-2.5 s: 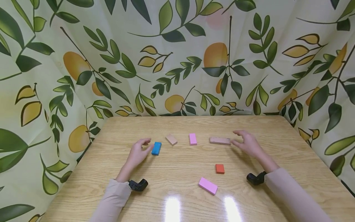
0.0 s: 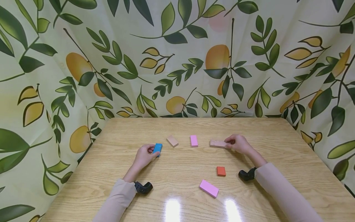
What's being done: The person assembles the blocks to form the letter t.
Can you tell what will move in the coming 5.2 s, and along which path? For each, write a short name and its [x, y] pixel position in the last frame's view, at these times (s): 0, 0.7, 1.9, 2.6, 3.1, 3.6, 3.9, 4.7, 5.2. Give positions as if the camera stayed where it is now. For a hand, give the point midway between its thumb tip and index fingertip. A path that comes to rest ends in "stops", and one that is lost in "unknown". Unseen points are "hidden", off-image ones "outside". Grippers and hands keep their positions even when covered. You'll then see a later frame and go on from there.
long natural wood block: [220, 144] [219, 145] [217, 147] [215, 148] [215, 149] [214, 150] [213, 150] stops
right hand: [228, 145] [227, 147] [225, 149] [223, 150] [223, 150] [222, 151] [221, 152] [220, 154] [219, 155]

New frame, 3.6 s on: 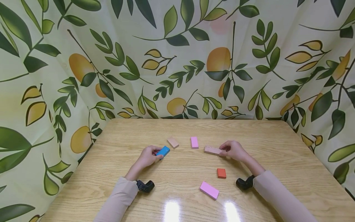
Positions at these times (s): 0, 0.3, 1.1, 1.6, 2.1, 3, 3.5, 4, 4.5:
long natural wood block: [215, 151] [214, 152] [213, 153] [212, 153] [212, 154] [211, 155] stops
right hand: [223, 153] [222, 154] [221, 156] [220, 157] [219, 158] [217, 159] [216, 161] [216, 161] [212, 156]

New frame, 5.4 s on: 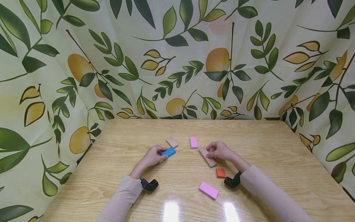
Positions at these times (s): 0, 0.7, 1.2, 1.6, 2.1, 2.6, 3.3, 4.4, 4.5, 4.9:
blue block: [169, 153] [170, 153] [170, 153] [171, 153] [172, 154] [173, 153] [175, 153] stops
long natural wood block: [207, 157] [206, 159] [204, 159] [203, 160] [202, 160] [201, 160] [200, 161] [197, 162] stops
left hand: [169, 154] [170, 154] [171, 155] [171, 154] [172, 155] [173, 154] [175, 153] stops
right hand: [209, 155] [206, 155] [204, 156] [203, 156] [202, 156] [202, 156] [201, 156] [198, 158] stops

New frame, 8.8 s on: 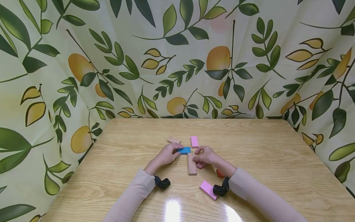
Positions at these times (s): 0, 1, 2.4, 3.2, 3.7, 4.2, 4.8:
left hand: [184, 151] [191, 161] [193, 165] stops
right hand: [195, 159] [199, 152] [200, 139] [198, 140] [198, 140] [200, 142] [203, 144]

